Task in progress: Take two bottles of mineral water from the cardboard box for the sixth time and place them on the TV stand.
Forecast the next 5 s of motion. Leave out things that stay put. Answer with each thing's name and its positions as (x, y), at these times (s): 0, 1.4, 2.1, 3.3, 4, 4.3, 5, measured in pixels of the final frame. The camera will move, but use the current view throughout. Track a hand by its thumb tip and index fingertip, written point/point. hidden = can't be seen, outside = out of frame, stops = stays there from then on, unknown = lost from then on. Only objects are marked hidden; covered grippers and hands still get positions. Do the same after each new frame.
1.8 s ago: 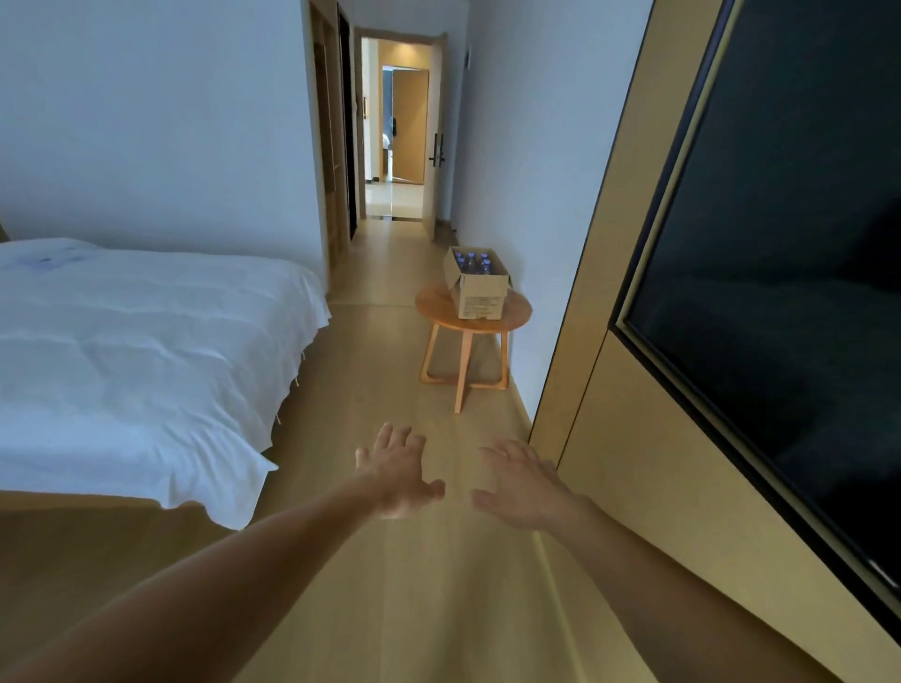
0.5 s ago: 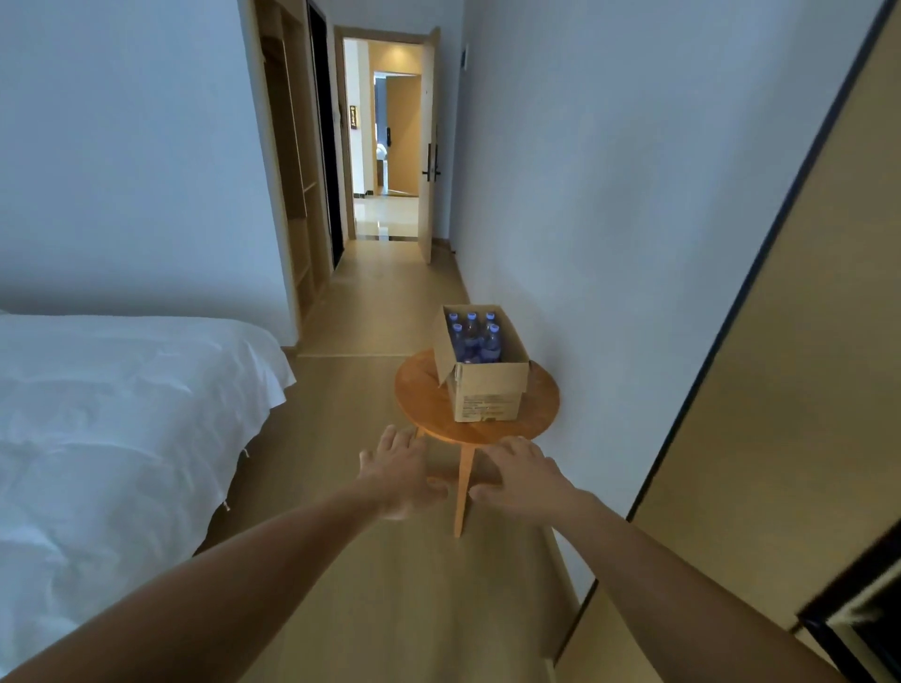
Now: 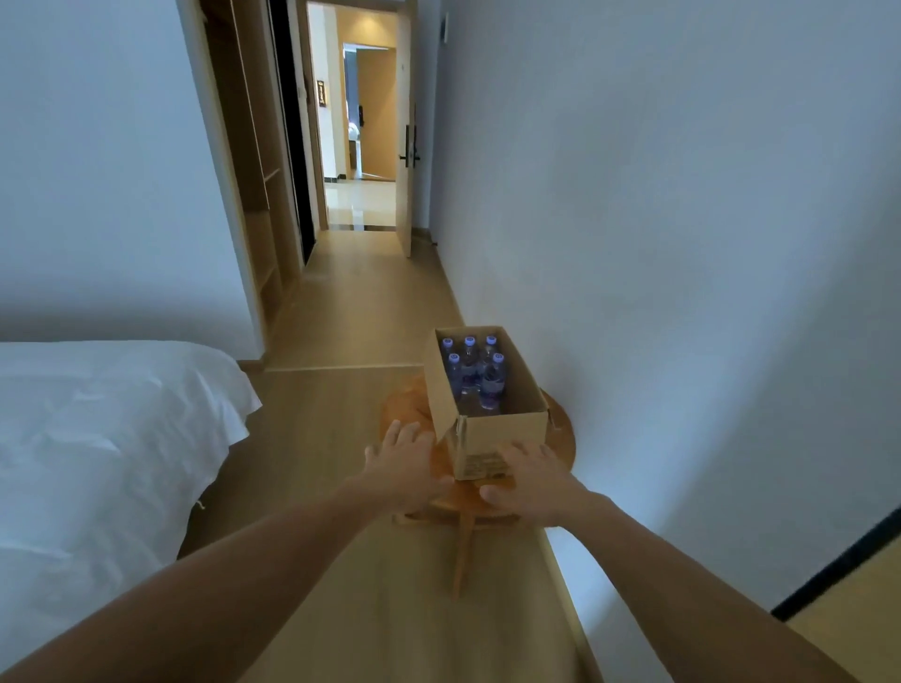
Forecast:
water bottle with purple cap: (456, 383) (456, 383) (462, 347) (453, 329) (451, 322) (453, 296) (463, 284)
water bottle with purple cap: (493, 384) (493, 384) hidden (490, 377) (477, 366) (480, 317) (498, 289)
left hand: (453, 475)/(429, 424) (434, 350)/(422, 339) (436, 336)/(422, 327) (464, 313)/(460, 329) (462, 310)/(460, 320) (466, 283)/(462, 300) (472, 270)/(469, 280)
right hand: (479, 486)/(492, 448) (448, 360)/(457, 351) (463, 320)/(464, 324) (486, 374)/(490, 364) (469, 360)/(481, 352) (474, 298)/(477, 297) (494, 260)/(499, 263)

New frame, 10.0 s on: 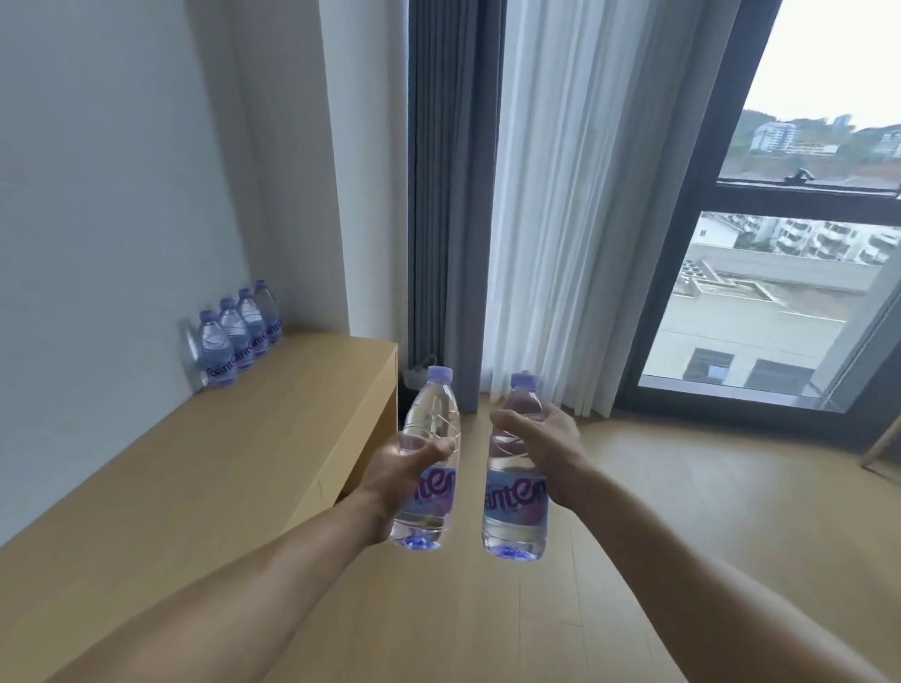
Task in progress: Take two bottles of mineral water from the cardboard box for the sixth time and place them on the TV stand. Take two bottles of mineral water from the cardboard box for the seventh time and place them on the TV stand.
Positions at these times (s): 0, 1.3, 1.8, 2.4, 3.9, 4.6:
water bottle with purple cap: (428, 460) (314, 308) (283, 315) (262, 339) stops
water bottle with purple cap: (517, 469) (342, 305) (299, 314) (281, 327) stops
left hand: (455, 444)/(438, 446) (327, 291)/(311, 307) (292, 311)/(282, 313) (276, 341)/(259, 340) (296, 318)/(269, 327) (320, 453)/(271, 502)
right hand: (488, 422)/(501, 424) (325, 281)/(332, 285) (287, 293)/(286, 295) (279, 310)/(267, 312) (275, 283)/(261, 278) (318, 416)/(257, 416)

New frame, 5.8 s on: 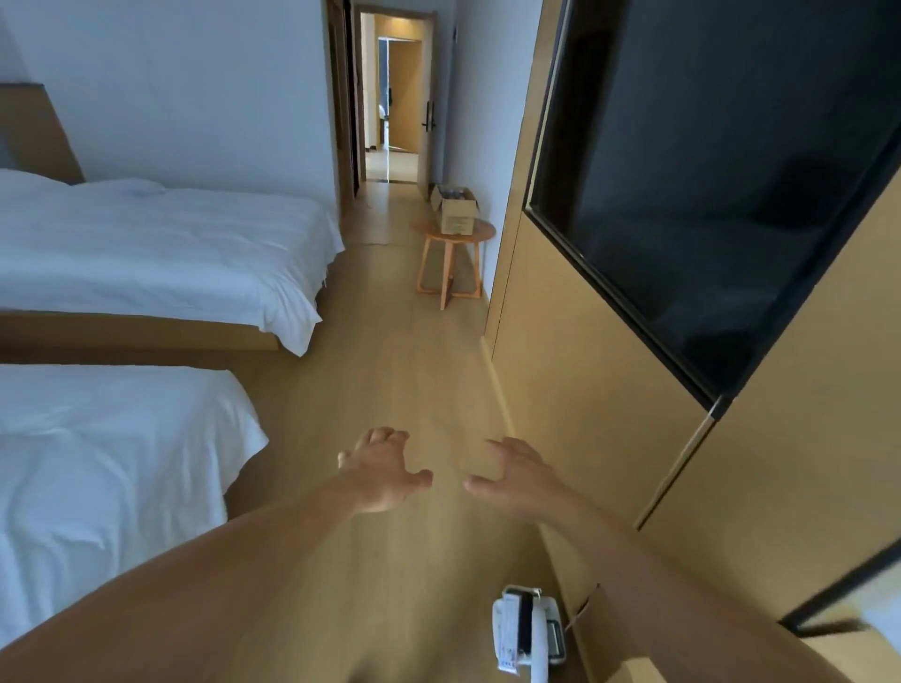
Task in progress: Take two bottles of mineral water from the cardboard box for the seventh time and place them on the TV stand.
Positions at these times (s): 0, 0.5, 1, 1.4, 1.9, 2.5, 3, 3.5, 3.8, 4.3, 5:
left hand: (432, 470)/(403, 426) (393, 332)/(377, 309) (410, 265)/(396, 251) (406, 236)/(393, 227) (403, 207)/(394, 200) (429, 189)/(420, 183) (436, 176)/(430, 172) (440, 170)/(433, 167) (442, 167)/(435, 165) (436, 173)/(431, 173) (430, 190)/(422, 192)
right hand: (465, 477)/(487, 434) (412, 336)/(430, 314) (422, 264)/(433, 254) (416, 235)/(426, 228) (414, 207)/(423, 201) (438, 187)/(445, 185) (440, 174)/(447, 174) (444, 173)/(451, 173) (446, 168)/(451, 167) (442, 174)/(444, 175) (438, 195)/(440, 195)

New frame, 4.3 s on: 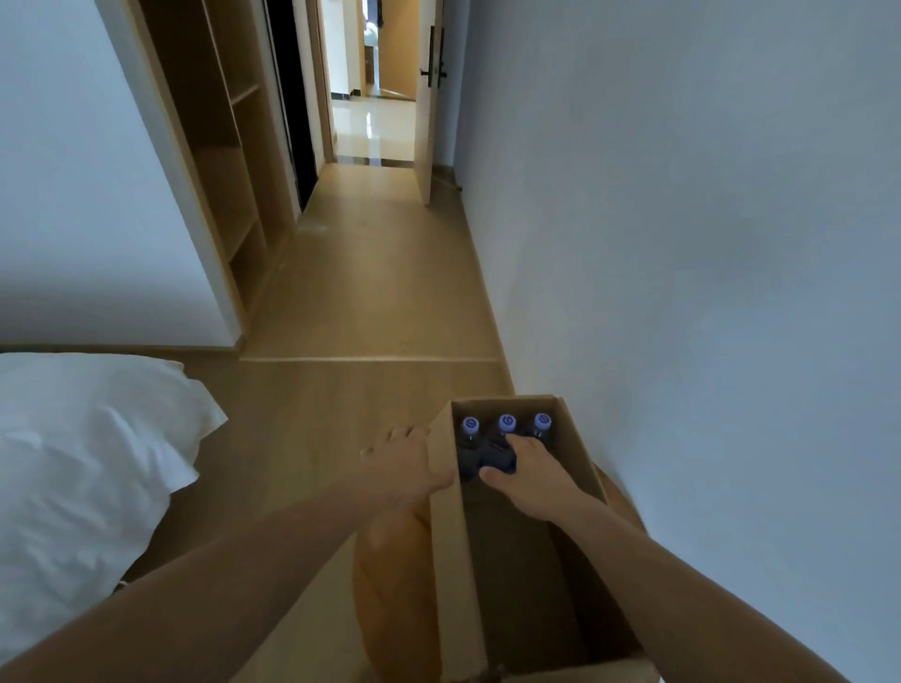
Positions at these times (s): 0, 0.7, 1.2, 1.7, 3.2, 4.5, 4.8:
water bottle with purple cap: (469, 445) (466, 446) (471, 438) (483, 386) (433, 406) (725, 552) outside
water bottle with purple cap: (501, 441) (501, 441) (501, 441) (501, 441) (491, 434) outside outside
left hand: (453, 470)/(425, 432) (424, 442)/(395, 426) (436, 428)/(411, 409) (488, 389)/(473, 390) (454, 393)/(450, 406) (791, 577)/(755, 584) outside
right hand: (480, 469)/(492, 446) (456, 436)/(462, 423) (457, 426)/(466, 411) (483, 322)/(484, 326) (479, 436)/(499, 411) outside outside

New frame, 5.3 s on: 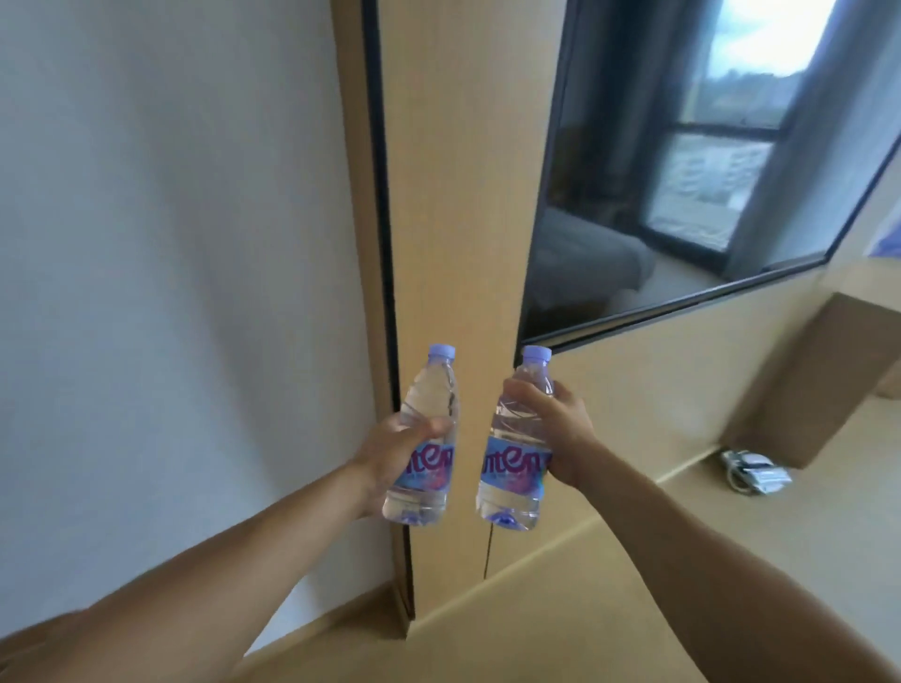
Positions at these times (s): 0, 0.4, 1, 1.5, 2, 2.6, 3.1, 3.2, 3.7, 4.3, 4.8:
water bottle with purple cap: (425, 437) (710, 406) (900, 366) outside outside outside outside outside outside outside outside
water bottle with purple cap: (518, 439) (795, 449) outside outside outside outside outside outside outside outside outside
left hand: (452, 427)/(445, 435) (751, 401)/(722, 408) outside outside outside outside outside outside outside outside outside
right hand: (501, 390)/(512, 392) (820, 390)/(823, 396) outside outside outside outside outside outside outside outside outside

